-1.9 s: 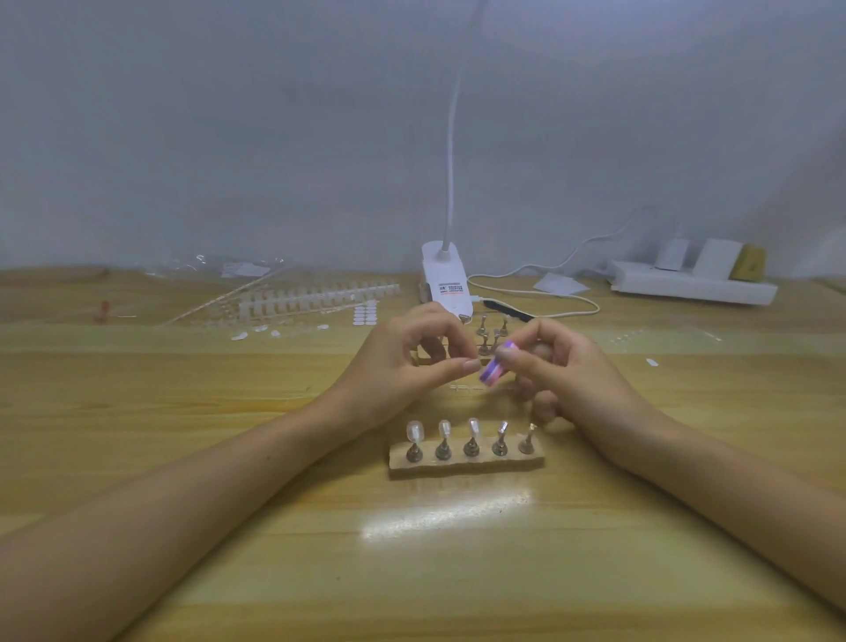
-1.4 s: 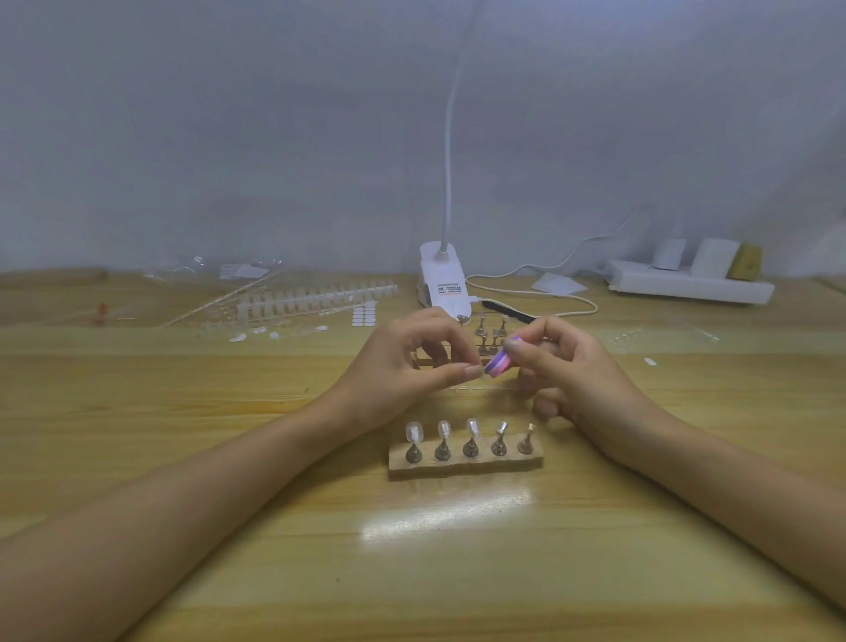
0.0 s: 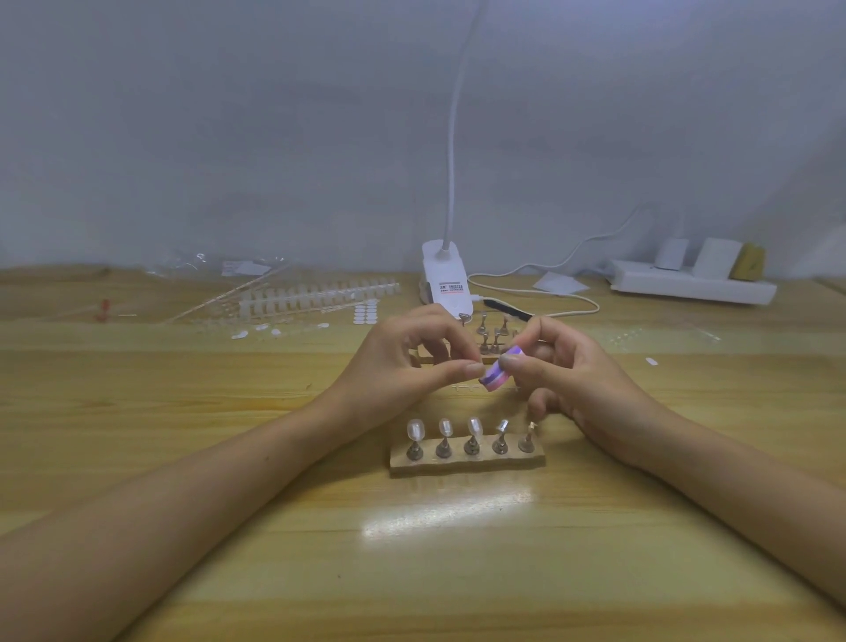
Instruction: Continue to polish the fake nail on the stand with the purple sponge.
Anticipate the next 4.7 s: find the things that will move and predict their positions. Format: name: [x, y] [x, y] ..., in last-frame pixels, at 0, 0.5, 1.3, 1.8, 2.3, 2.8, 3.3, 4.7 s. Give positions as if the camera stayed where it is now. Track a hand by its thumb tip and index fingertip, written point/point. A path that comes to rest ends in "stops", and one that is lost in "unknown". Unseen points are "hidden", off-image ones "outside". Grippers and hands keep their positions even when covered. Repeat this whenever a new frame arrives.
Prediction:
purple nail buffing sponge: [500, 371] [502, 367] [504, 355] [504, 357] [492, 378] [482, 389] [499, 363] [500, 363]
right hand: [499, 362]/[512, 357] [504, 356]/[510, 353] [505, 349]/[509, 349] [503, 349]/[511, 349] [495, 357]/[503, 359] [488, 364]/[496, 365] [501, 351]/[508, 351] [498, 355]/[504, 352]

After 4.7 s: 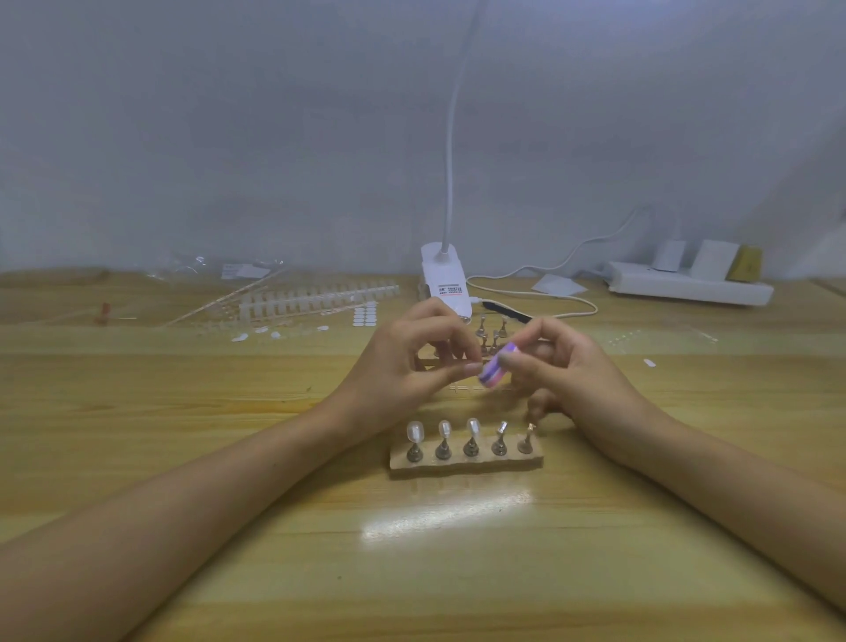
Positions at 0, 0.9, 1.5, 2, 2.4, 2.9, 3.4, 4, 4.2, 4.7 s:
purple nail buffing sponge: [498, 365] [499, 365] [481, 391] [497, 363] [497, 369] [485, 380] [499, 358] [478, 394] [487, 386] [479, 391]
right hand: [496, 357]/[503, 354] [501, 355]/[504, 353] [488, 365]/[499, 364] [496, 352]/[504, 353] [498, 356]/[504, 354] [491, 364]/[497, 361] [501, 352]/[506, 350] [488, 375]/[496, 368] stops

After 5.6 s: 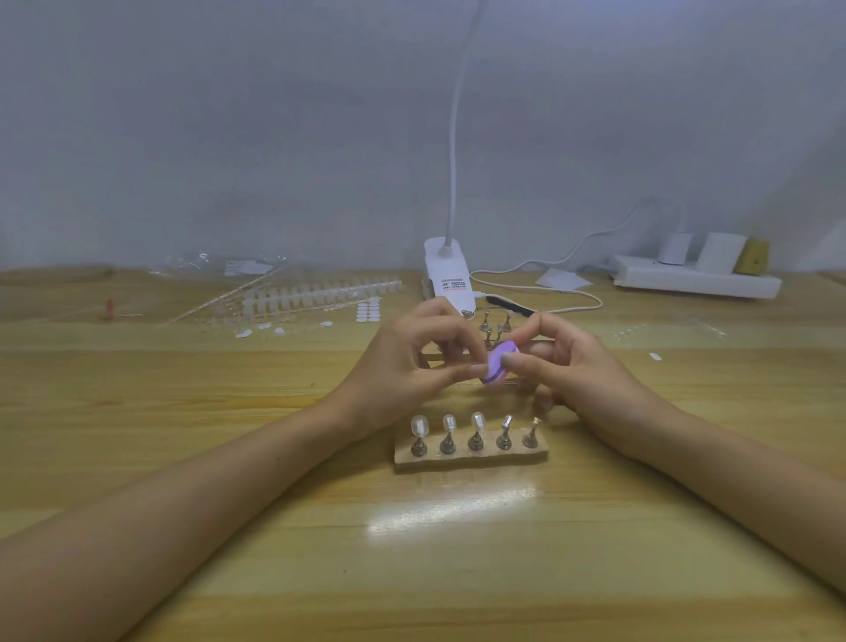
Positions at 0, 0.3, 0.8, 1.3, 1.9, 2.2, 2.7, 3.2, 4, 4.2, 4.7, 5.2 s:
purple nail buffing sponge: [500, 363] [500, 359] [506, 351] [492, 372] [506, 349] [501, 362] [483, 388] [488, 383] [505, 390] stops
wooden nail stand with five metal pegs: [472, 449] [472, 449] [472, 449] [472, 449] [472, 449] [472, 449] [472, 449] [472, 449] [472, 449] [472, 449] [472, 449] [466, 420]
clear fake nail: [488, 367] [485, 360] [487, 361] [485, 359] [484, 356] [487, 364] [484, 355] [488, 359] [485, 372] [499, 369] [525, 336] [539, 334]
left hand: [486, 368]/[484, 365] [485, 364]/[482, 362] [484, 364]/[481, 361] [485, 362]/[479, 359] [483, 360]/[478, 357] [485, 367]/[482, 363] [484, 358]/[479, 357] [486, 361]/[480, 360] [496, 366]/[490, 366] [502, 367]/[505, 367] [536, 341]/[530, 338] [486, 424]/[511, 349]
right hand: [505, 353]/[510, 347] [504, 352]/[511, 345] [504, 356]/[512, 349] [498, 358]/[509, 352] [508, 345]/[515, 345] [508, 345]/[513, 345] [491, 364]/[500, 363] [492, 365]/[499, 360] [498, 386]/[487, 344] [500, 379]/[501, 361] [525, 349]/[527, 333] [537, 343]/[541, 331]

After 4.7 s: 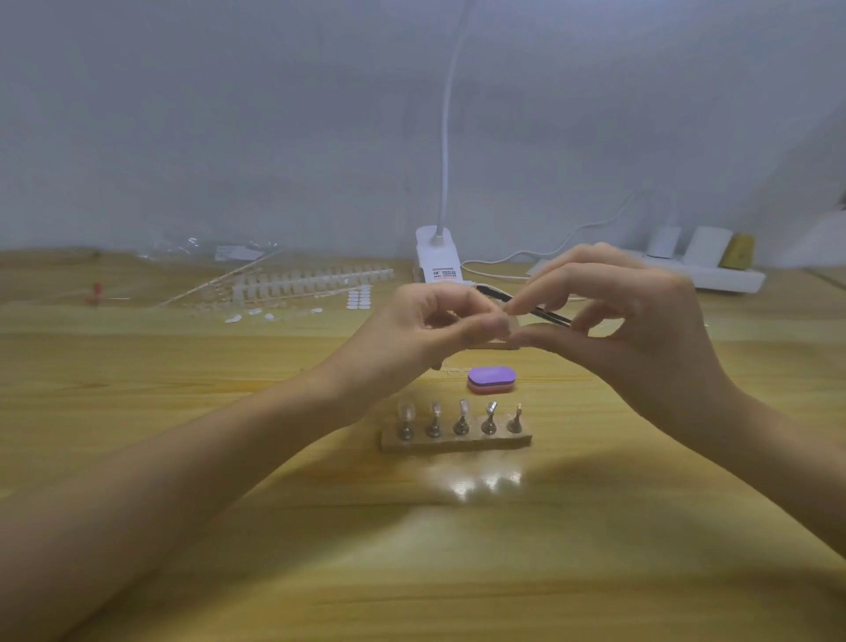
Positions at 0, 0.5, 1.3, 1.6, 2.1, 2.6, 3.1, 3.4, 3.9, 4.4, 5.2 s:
purple nail buffing sponge: [492, 379] [492, 379] [492, 379] [492, 379] [492, 379] [492, 379] [492, 379] [492, 379] [529, 339] [540, 353] [540, 353]
wooden nail stand with five metal pegs: [456, 434] [453, 406] [450, 408] [450, 409] [450, 409] [451, 407] [452, 401] [439, 403] stops
clear fake nail: [512, 324] [524, 323] [466, 378] stops
thin clear plastic strip: [456, 369] [456, 369] [456, 369] [456, 369] [456, 369] [456, 369] [456, 369] [456, 369] [456, 369] [477, 365] [467, 373]
left hand: [520, 328]/[515, 326] [472, 410]/[498, 336] [496, 384]/[486, 312] [496, 385]/[483, 301] [492, 386]/[478, 301] [485, 388]/[482, 302] [483, 387]/[493, 294] [477, 318]/[474, 298] [426, 339]/[450, 341] [429, 364]/[453, 344] [449, 365]/[445, 356]
right hand: [510, 336]/[512, 321] [523, 331]/[527, 319] [467, 385]/[469, 376] [462, 387]/[468, 378] [463, 389]/[473, 383] [463, 371]/[474, 370] [506, 311]/[503, 318] [512, 356]/[510, 345] [527, 346]/[532, 338] [497, 372]/[498, 365] [491, 377]/[488, 371]

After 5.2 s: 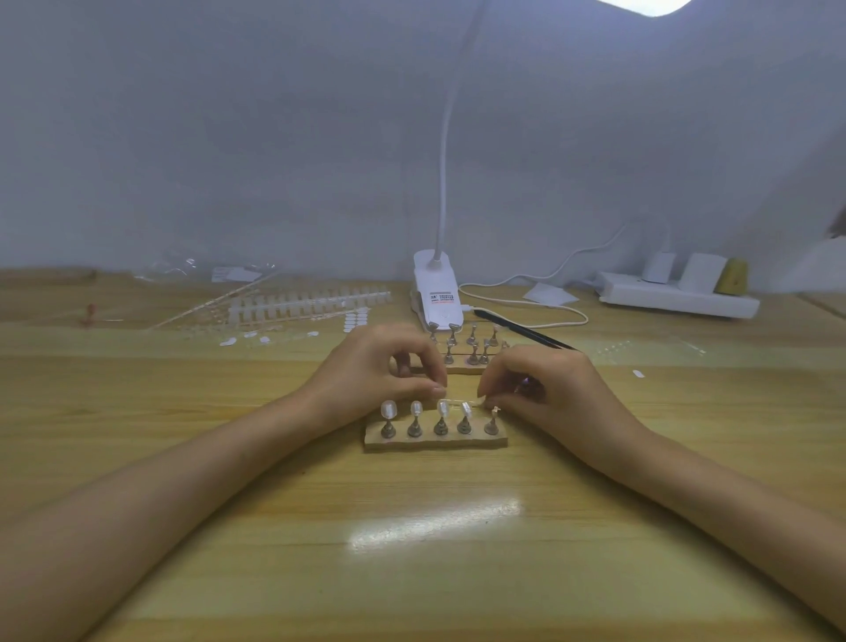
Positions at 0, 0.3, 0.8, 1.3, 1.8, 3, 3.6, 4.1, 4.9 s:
purple nail buffing sponge: [538, 381] [538, 381] [538, 381] hidden hidden [496, 385] [466, 401] [464, 398] [478, 374]
clear fake nail: [446, 396] [438, 387] [444, 368] [442, 381] [439, 364] [440, 407] [456, 378] stops
left hand: [446, 393]/[442, 383] [440, 378]/[425, 379] [444, 366]/[440, 372] [449, 383]/[437, 385] [443, 364]/[432, 365] [442, 407]/[445, 404] [454, 382]/[451, 378] [457, 378]/[453, 375] [460, 376]/[452, 372]
right hand: [489, 404]/[486, 399] [485, 395]/[480, 384] [494, 383]/[489, 377] [493, 382]/[496, 392] [502, 392]/[502, 389] [499, 388]/[492, 380] [471, 396]/[475, 385] [470, 392]/[475, 382] [479, 378]/[485, 367]

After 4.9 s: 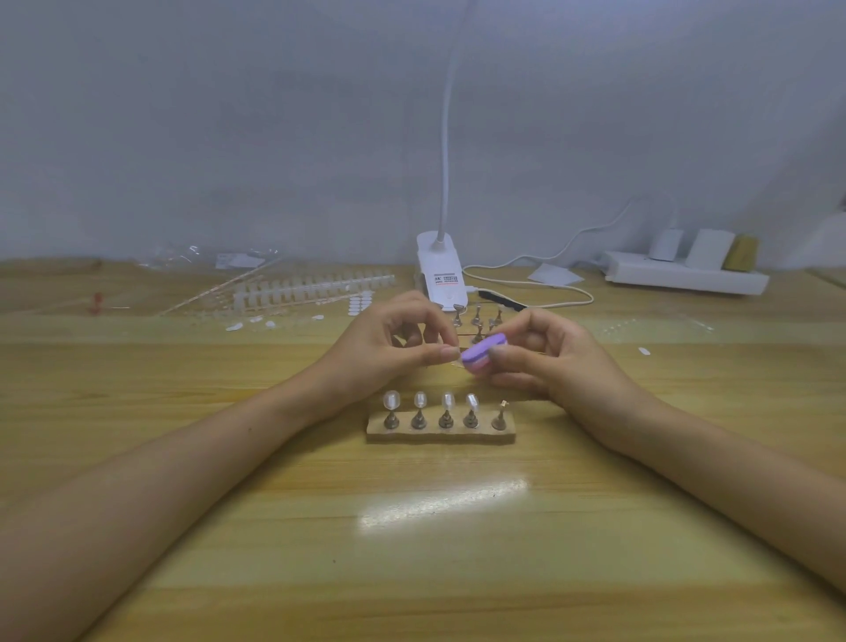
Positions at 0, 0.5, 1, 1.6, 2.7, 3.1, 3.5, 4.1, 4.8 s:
purple nail buffing sponge: [484, 352] [476, 365] [470, 378] [474, 364] [476, 368] [482, 357] [472, 373] [480, 354] [481, 357]
right hand: [485, 356]/[490, 347] [480, 369]/[493, 353] [480, 374]/[492, 355] [482, 365]/[495, 350] [485, 361]/[499, 350] [487, 361]/[501, 348] [482, 371]/[496, 354] [484, 359]/[500, 347] [485, 359]/[500, 349]

